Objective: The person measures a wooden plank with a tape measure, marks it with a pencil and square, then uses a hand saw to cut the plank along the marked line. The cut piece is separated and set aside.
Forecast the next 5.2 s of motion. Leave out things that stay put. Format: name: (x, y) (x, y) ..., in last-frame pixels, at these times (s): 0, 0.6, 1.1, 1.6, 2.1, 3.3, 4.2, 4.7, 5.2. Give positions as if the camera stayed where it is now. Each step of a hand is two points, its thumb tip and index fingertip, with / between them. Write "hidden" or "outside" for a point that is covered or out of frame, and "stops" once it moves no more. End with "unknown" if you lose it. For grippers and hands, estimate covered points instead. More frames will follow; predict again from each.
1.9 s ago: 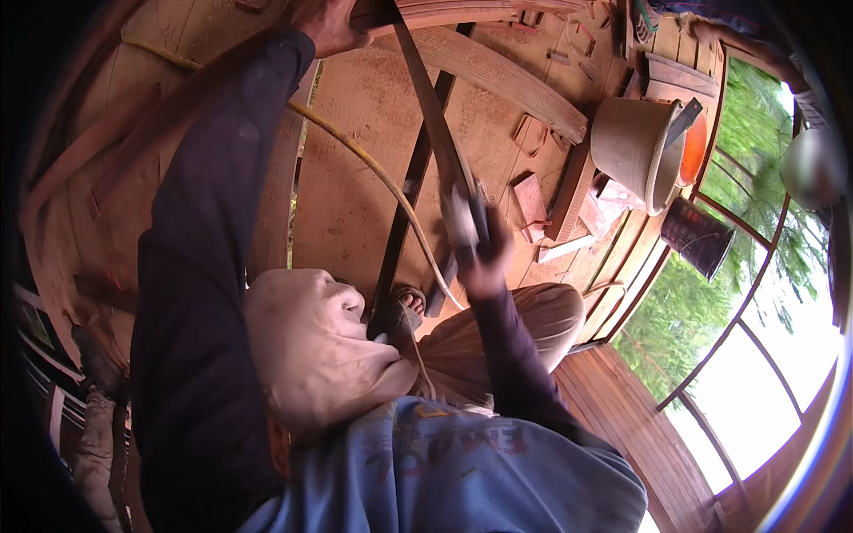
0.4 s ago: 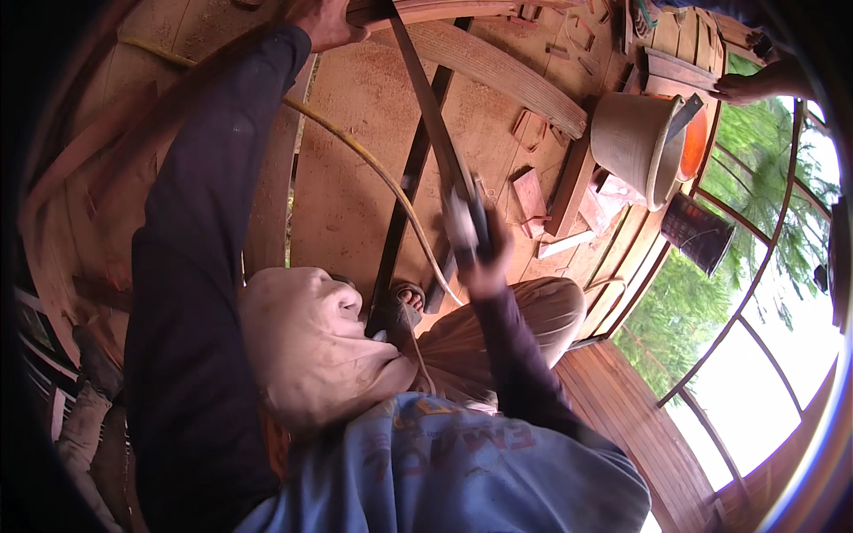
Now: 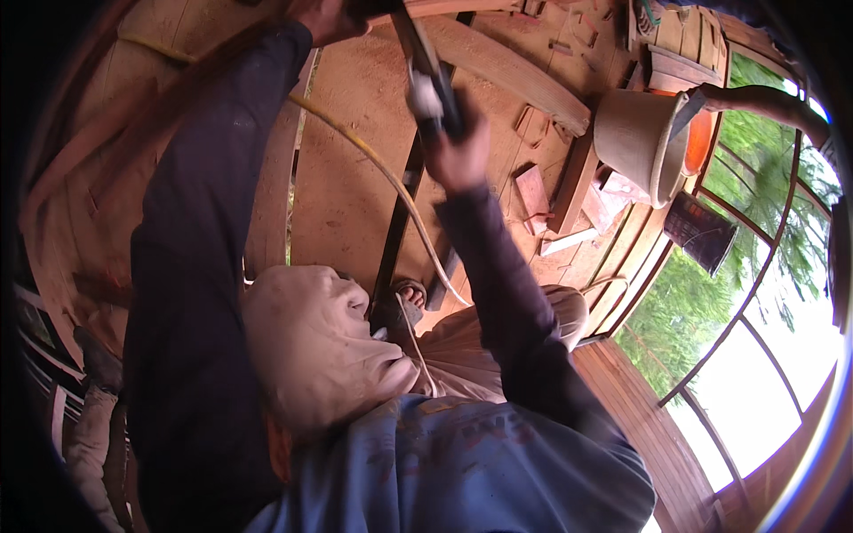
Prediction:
hand saw: (416, 47) (438, 132) (433, 127) (440, 119) (438, 126) (442, 119) (446, 161) (413, 33) (402, 38)
bundle of curved wooden planks: (273, 24) (268, 26) (272, 27) (273, 21) (274, 27) (273, 26) (266, 30) (292, 15) (292, 27)
right hand: (429, 120)/(436, 108) (452, 212)/(458, 194) (447, 206)/(452, 186) (448, 189)/(453, 173) (447, 185)/(453, 171) (455, 190)/(462, 173) (465, 252)/(470, 233) (413, 95)/(426, 76) (402, 94)/(430, 56)

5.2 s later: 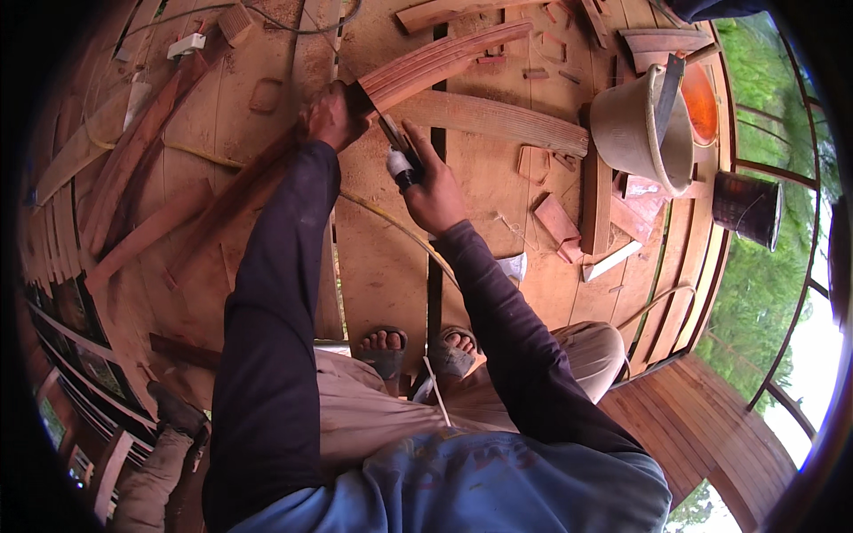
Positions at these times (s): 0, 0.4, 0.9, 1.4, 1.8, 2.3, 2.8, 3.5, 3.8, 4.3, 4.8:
hand saw: (380, 120) (428, 193) (438, 204) (444, 208) (425, 179) (434, 190) (442, 198) (397, 127) (446, 205) stops
right hand: (393, 165)/(408, 127) (464, 277)/(465, 244) (471, 277)/(472, 247) (477, 275)/(480, 243) (456, 238)/(456, 207) (461, 248)/(465, 217) (464, 247)/(464, 217) (426, 180)/(429, 152) (472, 261)/(477, 229) (471, 259)/(473, 228) (474, 266)/(478, 236)

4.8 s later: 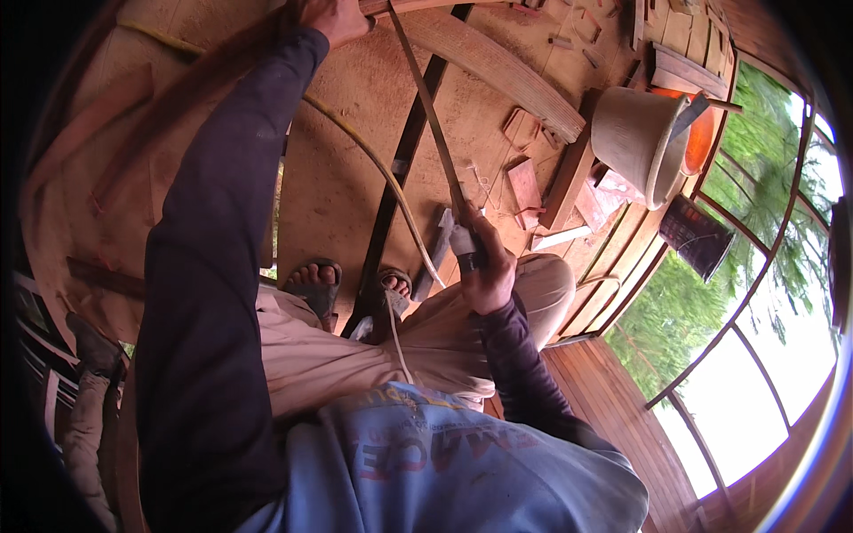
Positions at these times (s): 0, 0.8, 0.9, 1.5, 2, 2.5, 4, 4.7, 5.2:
hand saw: (440, 144) (406, 25) (416, 74) (435, 123) (442, 130) (435, 119) (443, 110) (412, 30) (417, 41)
right hand: (453, 221)/(464, 187) (404, 104)/(418, 68) (420, 162)/(434, 127) (444, 210)/(456, 176) (449, 214)/(464, 183) (450, 215)/(465, 179) (449, 183)/(461, 148) (422, 116)/(427, 86) (431, 132)/(438, 97)

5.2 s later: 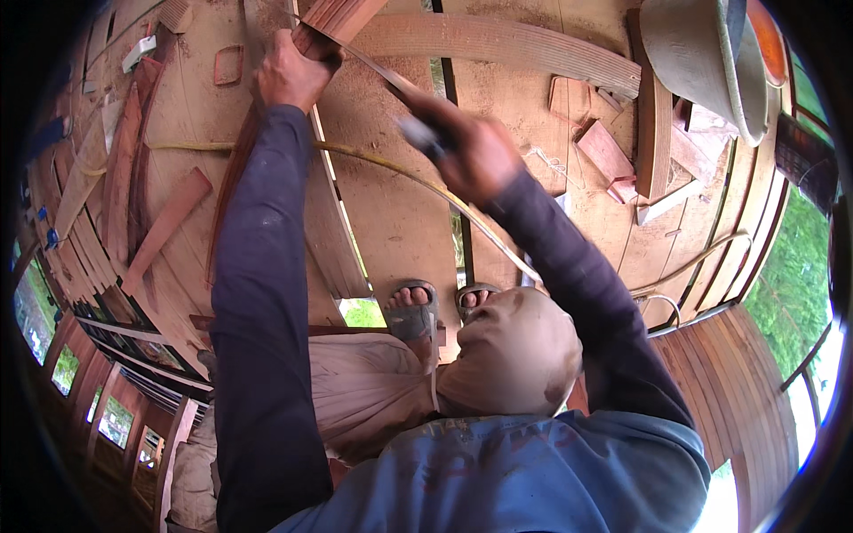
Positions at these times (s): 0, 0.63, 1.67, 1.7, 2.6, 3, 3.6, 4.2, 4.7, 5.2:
hand saw: (367, 64) (456, 133) (379, 63) (364, 53) (386, 62) (440, 115) (356, 56) (411, 98) (430, 116) (419, 106)
bundle of curved wooden planks: (267, 91) (267, 93) (276, 96) (271, 94) (273, 90) (267, 93) (270, 89) (292, 48) (287, 46) (278, 71)
left hand: (340, 51)/(293, 41) (341, 52)/(292, 40) (350, 57)/(302, 43) (349, 58)/(302, 44) (342, 49)/(292, 21) (343, 52)/(295, 40) (344, 54)/(295, 42) (329, 55)/(293, 38) stops
right hand: (436, 145)/(425, 106) (501, 213)/(498, 173) (484, 177)/(473, 144) (465, 160)/(455, 125) (442, 139)/(433, 105) (482, 185)/(478, 153) (410, 110)/(390, 75) (466, 174)/(454, 139) (476, 192)/(471, 150) (457, 172)/(454, 136)

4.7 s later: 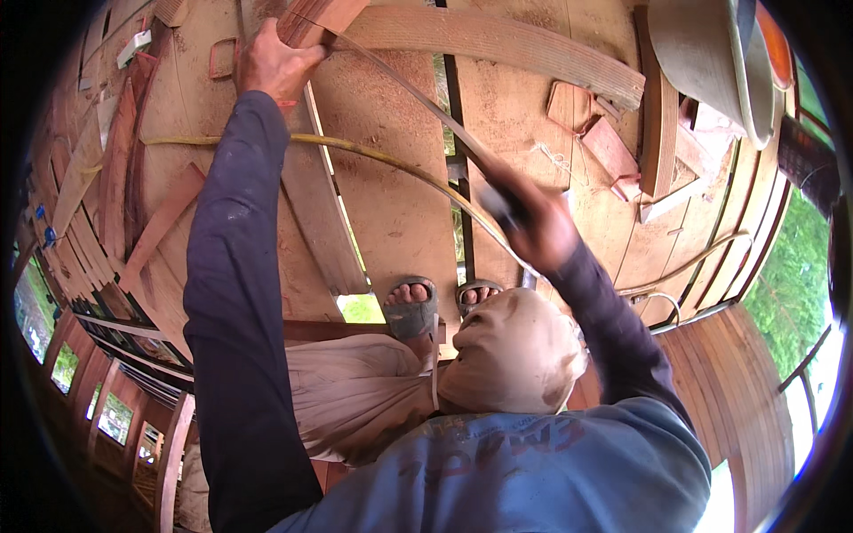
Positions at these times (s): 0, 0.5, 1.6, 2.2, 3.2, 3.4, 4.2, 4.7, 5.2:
hand saw: (433, 109) (422, 100) (483, 101) (447, 83) (488, 127) (413, 34) (417, 35) (395, 27) (404, 36)
bundle of curved wooden planks: (287, 37) (277, 63) (306, 66) (315, 86) (293, 74) (287, 74) (293, 76) (284, 75) (284, 76)
left hand: (324, 44)/(289, 32) (324, 48)/(289, 31) (376, 37)/(337, 14) (393, 50)/(363, 21) (365, 28)/(334, 7) (365, 24)/(334, 7) (358, 25)/(333, 6) (353, 23)/outside (350, 25)/(322, 3)
right hand: (480, 189)/(475, 145) (460, 168)/(457, 130) (542, 203)/(541, 166) (483, 159)/(481, 123) (533, 214)/(533, 177) (456, 107)/(452, 74) (472, 119)/(466, 81) (450, 93)/(437, 49) (466, 115)/(454, 76)

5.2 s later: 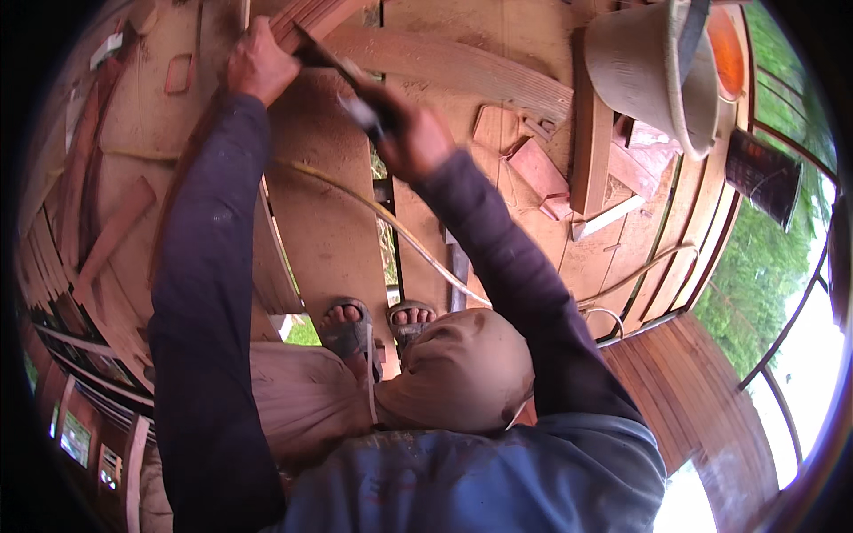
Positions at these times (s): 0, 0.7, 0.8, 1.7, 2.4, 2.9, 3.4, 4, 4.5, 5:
hand saw: (331, 64) (386, 111) (329, 55) (360, 77) (364, 89) (377, 81) outside (492, 20) stops
bundle of curved wooden planks: (224, 100) (219, 97) (221, 96) (220, 101) (205, 116) (198, 132) (196, 145) (298, 106) (135, 356) hidden
white plastic bottle: hidden hidden hidden hidden hidden hidden hidden hidden (462, 427) (526, 516)
left hand: (287, 51)/(264, 28) (293, 49)/(264, 30) (292, 48)/(265, 29) (293, 49)/(264, 25) (291, 47)/(260, 29) (298, 48)/(263, 26) (302, 45)/(267, 26) (311, 135)/(297, 86) (173, 377)/(135, 313) unknown
right hand: (384, 140)/(375, 103) (422, 190)/(425, 151) (378, 127)/(373, 87) (403, 155)/(402, 119) (405, 163)/(402, 129) (432, 161)/(433, 120) (469, 78)/(485, 50) (482, 316)/(486, 297) (478, 435)/(476, 421) outside/(525, 501)

